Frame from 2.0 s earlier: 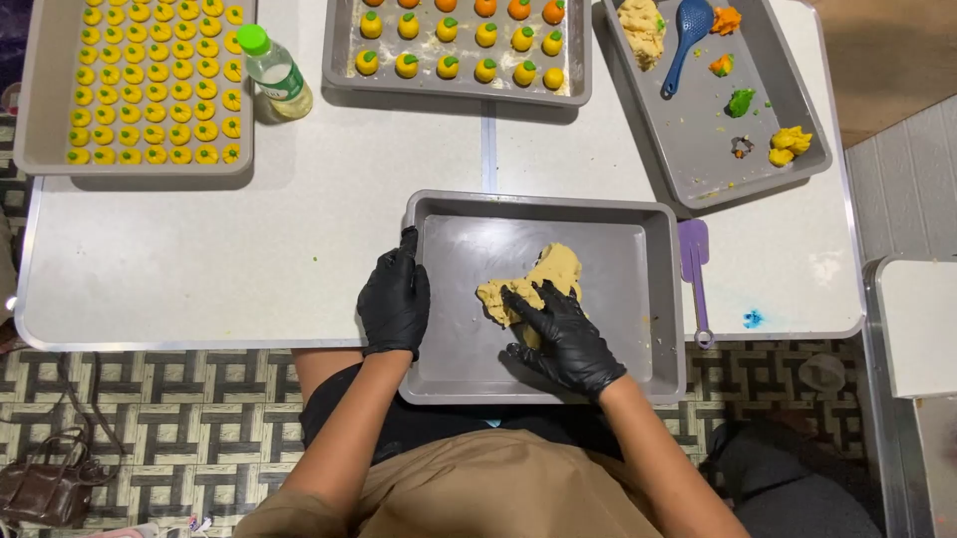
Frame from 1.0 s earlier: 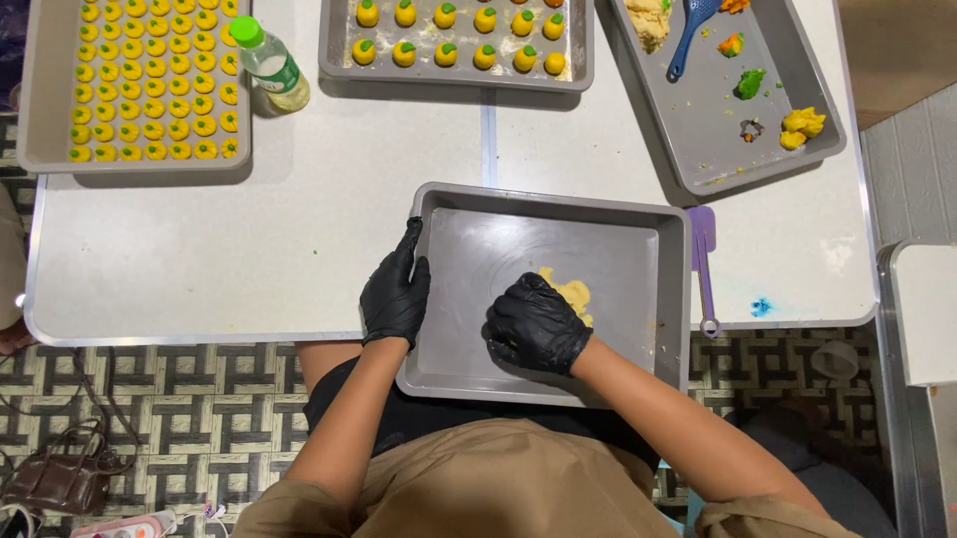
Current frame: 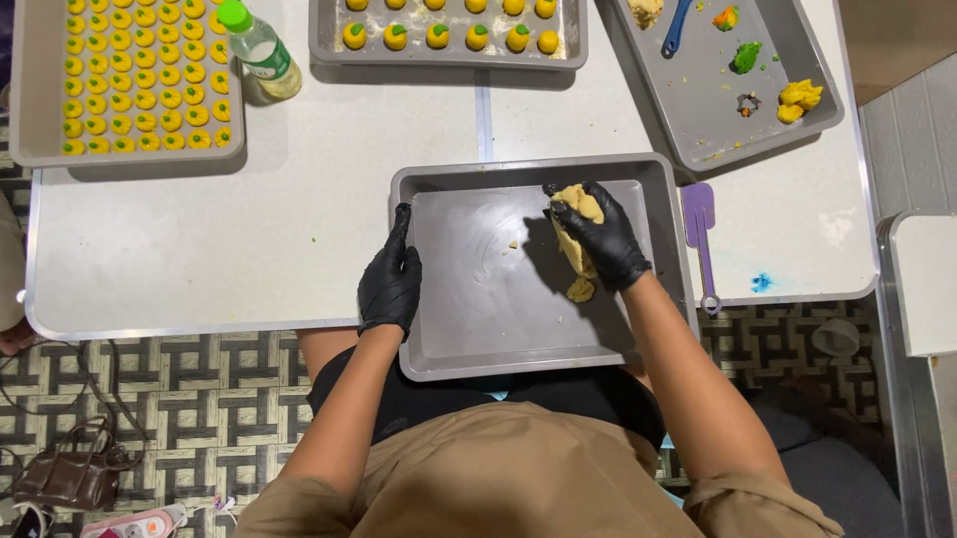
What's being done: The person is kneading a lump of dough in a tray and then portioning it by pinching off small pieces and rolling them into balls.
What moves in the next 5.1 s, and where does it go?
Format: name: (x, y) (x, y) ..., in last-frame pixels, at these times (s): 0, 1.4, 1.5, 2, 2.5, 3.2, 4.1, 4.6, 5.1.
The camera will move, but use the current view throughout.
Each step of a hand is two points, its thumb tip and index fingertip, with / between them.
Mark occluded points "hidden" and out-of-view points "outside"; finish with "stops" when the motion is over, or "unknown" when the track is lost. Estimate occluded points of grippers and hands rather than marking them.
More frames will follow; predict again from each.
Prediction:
lump of pale yellow dough: (577, 227) (526, 261) (529, 260) (562, 251) (553, 254) (550, 261) (546, 269) stops
left hand: (418, 244)/(409, 229) (422, 243)/(416, 213) (423, 246)/(418, 213) (425, 243)/(416, 216) (418, 255)/(417, 212) (417, 256)/(419, 213) stops
right hand: (538, 210)/(554, 190) (518, 269)/(535, 245) (522, 266)/(536, 244) (559, 280)/(564, 235) (537, 267)/(533, 243) (572, 290)/(583, 250) (598, 256)/(601, 221) (567, 248)/(553, 223) (570, 299)/(566, 259)

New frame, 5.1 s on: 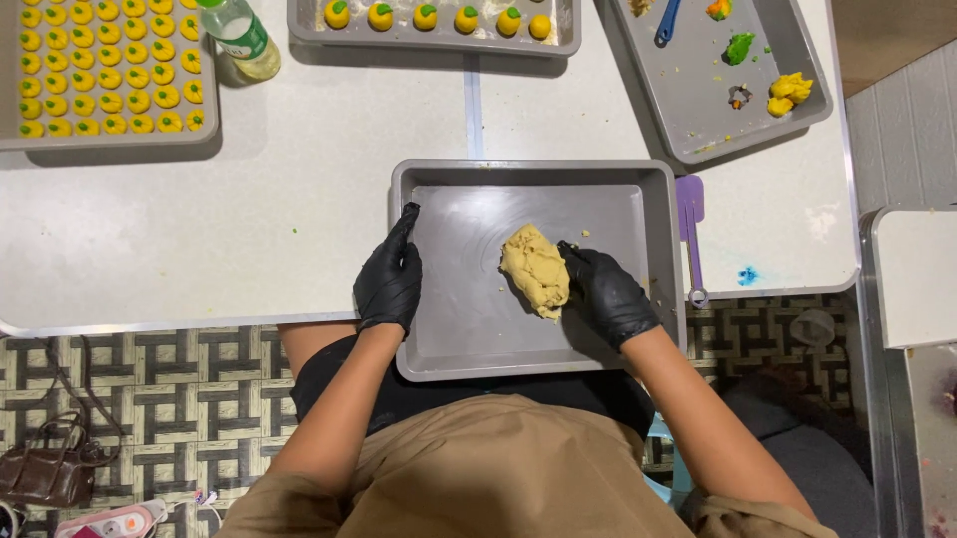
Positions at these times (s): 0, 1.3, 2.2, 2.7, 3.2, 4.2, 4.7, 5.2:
lump of pale yellow dough: (535, 271) (535, 271) (535, 271) (535, 271) (535, 271) (572, 238) (543, 256) (515, 256)
right hand: (560, 291)/(556, 250) (557, 324)/(569, 293) (507, 323)/(499, 313) (608, 286)/(594, 262) (563, 250)/(570, 225) (546, 206)/(560, 181) (485, 310)/(481, 258) (497, 272)/(491, 248)

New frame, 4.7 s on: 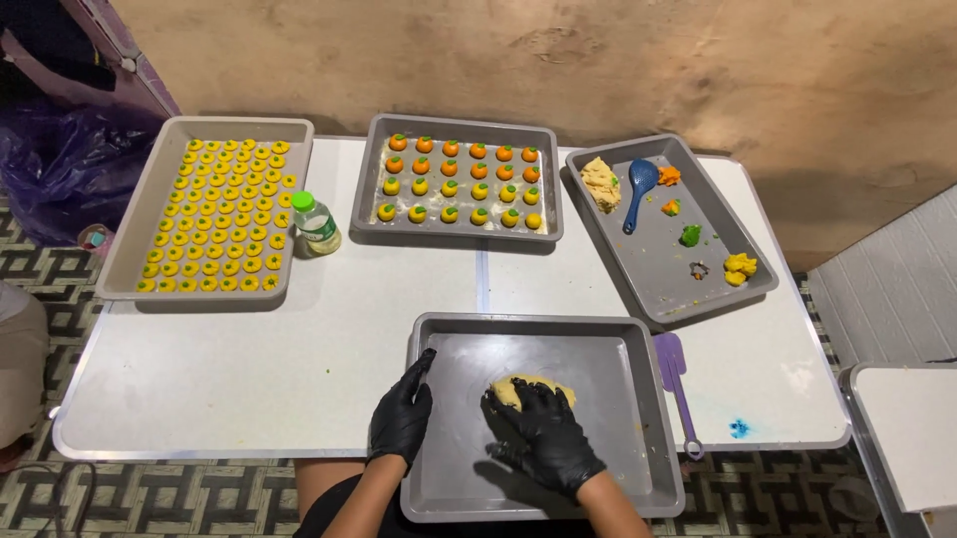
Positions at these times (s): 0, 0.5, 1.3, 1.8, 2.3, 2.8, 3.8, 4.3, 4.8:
lump of pale yellow dough: (532, 395) (513, 398) (522, 385) (505, 385) (537, 374) (517, 382) (519, 375) (540, 355) (539, 380)
right hand: (487, 446)/(485, 397) (500, 413)/(495, 391) (515, 407)/(516, 373) (494, 396)/(498, 366) (529, 364)/(544, 333) (505, 410)/(508, 358) (515, 371)/(519, 342) (534, 370)/(528, 338) (548, 352)/(536, 345)

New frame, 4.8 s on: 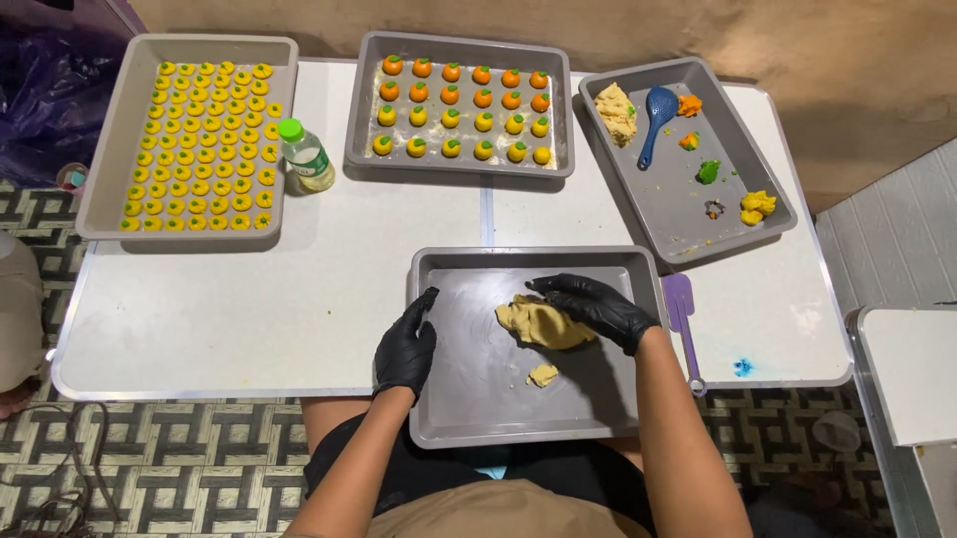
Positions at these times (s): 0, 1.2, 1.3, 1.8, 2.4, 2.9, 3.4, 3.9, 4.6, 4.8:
lump of pale yellow dough: (544, 321) (586, 299) (548, 319) (534, 326) (514, 329) (578, 300) (528, 312) (509, 320) (529, 326) (519, 324)
right hand: (554, 293)/(542, 285) (622, 284)/(611, 281) (527, 330)/(541, 314) (537, 293)/(546, 275) (505, 318)/(506, 296) (602, 285)/(603, 269) (572, 276)/(553, 267) (487, 313)/(503, 294) (555, 272)/(580, 232) (505, 354)/(513, 300)

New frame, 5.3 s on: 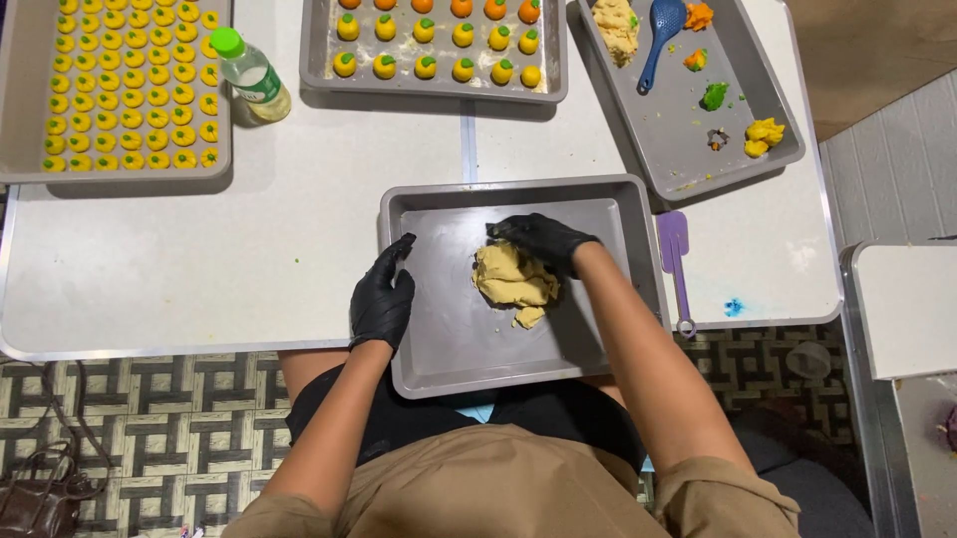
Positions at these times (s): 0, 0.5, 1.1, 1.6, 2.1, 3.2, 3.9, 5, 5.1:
lump of pale yellow dough: (514, 275) (491, 293) (604, 231) (502, 297) (510, 296) (536, 247) (505, 277) (519, 247) (524, 264)
right hand: (491, 230)/(494, 231) (481, 300)/(455, 275) (590, 221)/(606, 203) (490, 307)/(483, 269) (516, 327)/(491, 268) (538, 274)/(528, 222) (496, 239)/(485, 227) (504, 267)/(508, 221) (471, 329)/(466, 278)

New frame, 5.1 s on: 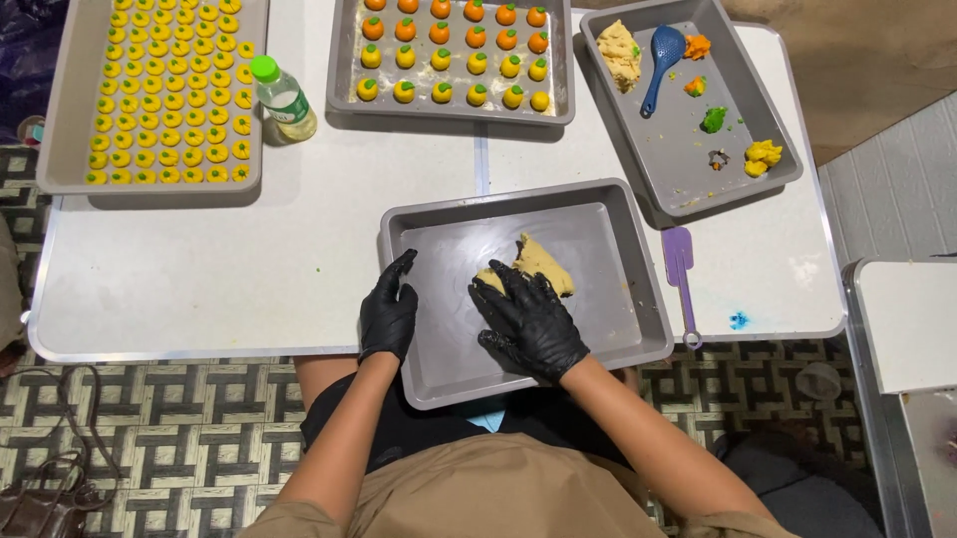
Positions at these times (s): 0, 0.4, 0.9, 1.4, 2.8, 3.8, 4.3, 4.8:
lump of pale yellow dough: (529, 271) (526, 277) (511, 279) (536, 252) (515, 278) (513, 275) (504, 272) (464, 320)
right hand: (478, 334)/(473, 285) (538, 224)/(543, 229) (469, 282)/(474, 275) (539, 209)/(537, 201) (513, 264)/(523, 235) (512, 261)/(521, 230) (472, 303)/(496, 229) (446, 342)/(450, 306)

